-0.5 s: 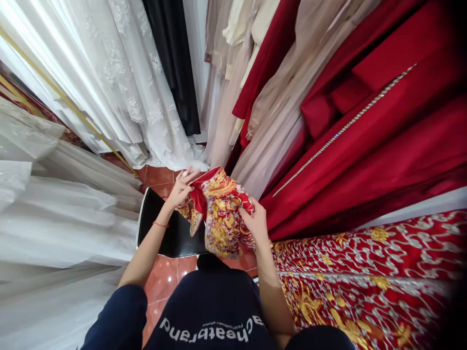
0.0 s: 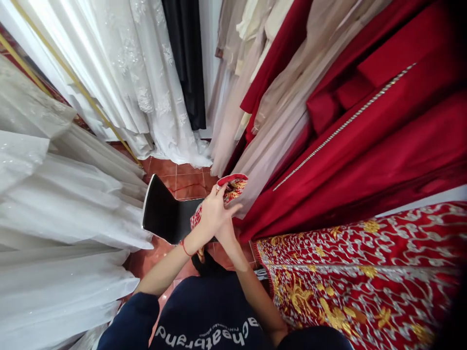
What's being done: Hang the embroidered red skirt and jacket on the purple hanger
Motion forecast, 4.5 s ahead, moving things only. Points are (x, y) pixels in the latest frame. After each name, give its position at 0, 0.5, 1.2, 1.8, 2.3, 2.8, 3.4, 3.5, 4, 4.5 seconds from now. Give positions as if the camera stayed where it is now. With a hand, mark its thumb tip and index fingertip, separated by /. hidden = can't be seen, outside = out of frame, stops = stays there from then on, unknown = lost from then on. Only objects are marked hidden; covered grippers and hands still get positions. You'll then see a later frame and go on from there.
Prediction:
red embroidered jacket: (225, 194) (137, 187) (154, 197) (152, 196) (152, 196) hidden hidden hidden hidden hidden
red embroidered skirt: (361, 277) (361, 277) (361, 277) (361, 277) (361, 277) (361, 277) outside outside outside (466, 316)
left hand: (235, 197)/(228, 183) (99, 162)/(80, 157) (156, 194)/(145, 189) (188, 167)/(193, 165) unknown

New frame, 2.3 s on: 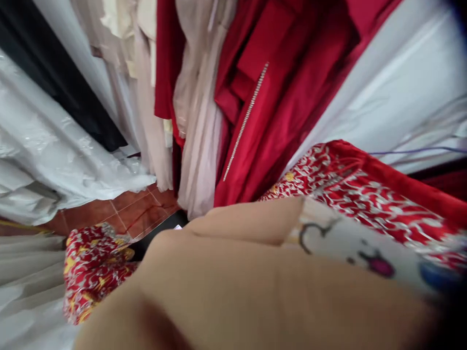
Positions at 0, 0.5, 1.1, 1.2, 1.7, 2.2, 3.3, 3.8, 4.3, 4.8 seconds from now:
red embroidered skirt: (358, 190) (358, 190) (367, 232) (367, 230) (357, 216) (340, 206) (360, 215) (373, 232) (378, 225) (380, 224)

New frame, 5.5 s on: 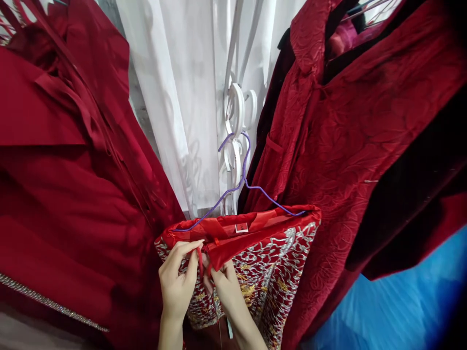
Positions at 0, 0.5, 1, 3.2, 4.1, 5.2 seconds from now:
red embroidered skirt: (244, 267) (234, 273) (239, 263) outside outside hidden
left hand: (195, 251)/(201, 244) (173, 243)/(166, 241) (195, 233)/(153, 224) outside outside unknown
right hand: (201, 253)/(207, 272) (209, 290)/(207, 307) (323, 259)/(319, 258) outside unknown

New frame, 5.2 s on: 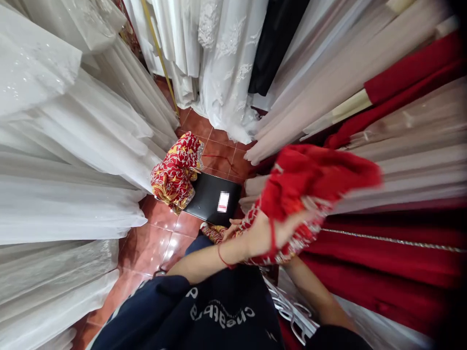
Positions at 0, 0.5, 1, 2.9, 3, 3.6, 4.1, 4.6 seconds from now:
red embroidered skirt: hidden (213, 160) (186, 160) (176, 165) (181, 170) (175, 165) stops

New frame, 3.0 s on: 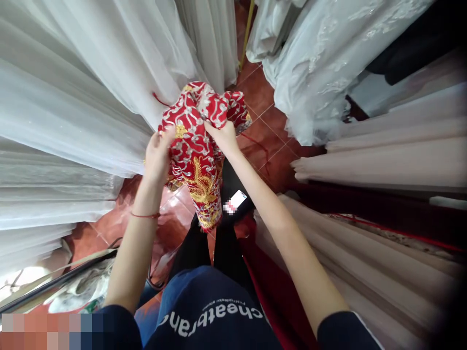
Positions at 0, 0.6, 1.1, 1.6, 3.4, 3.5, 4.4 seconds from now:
red embroidered skirt: (197, 146) (194, 134) (195, 136) (196, 136) (185, 192) (187, 216) (212, 233)
left hand: (171, 125)/(175, 120) (212, 170)/(169, 163) (182, 174)/(176, 176) (173, 167)/(174, 161) (171, 228)/(173, 220) unknown
right hand: (200, 118)/(204, 123) (207, 153)/(207, 147) (215, 159)/(218, 153) (214, 157)/(215, 153) (222, 269)/(209, 258) (220, 228)/(212, 218) (210, 241)/(214, 236)

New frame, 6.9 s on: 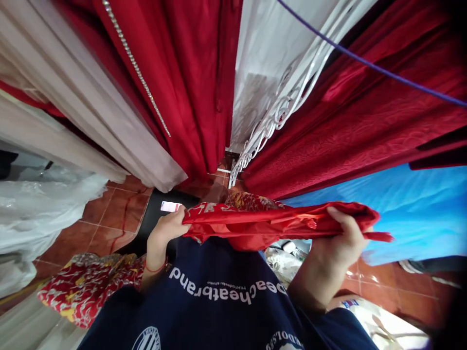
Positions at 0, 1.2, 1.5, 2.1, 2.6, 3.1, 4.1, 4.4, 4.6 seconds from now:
red embroidered skirt: (270, 222) (333, 133) (333, 122) (331, 90) (359, 59) (358, 96) (408, 90) (394, 81) (371, 92)
purple wire hanger: (372, 66) outside outside outside outside outside outside outside outside
left hand: (188, 224)/(186, 218) (258, 62)/(256, 65) (261, 30)/(251, 44) outside outside unknown

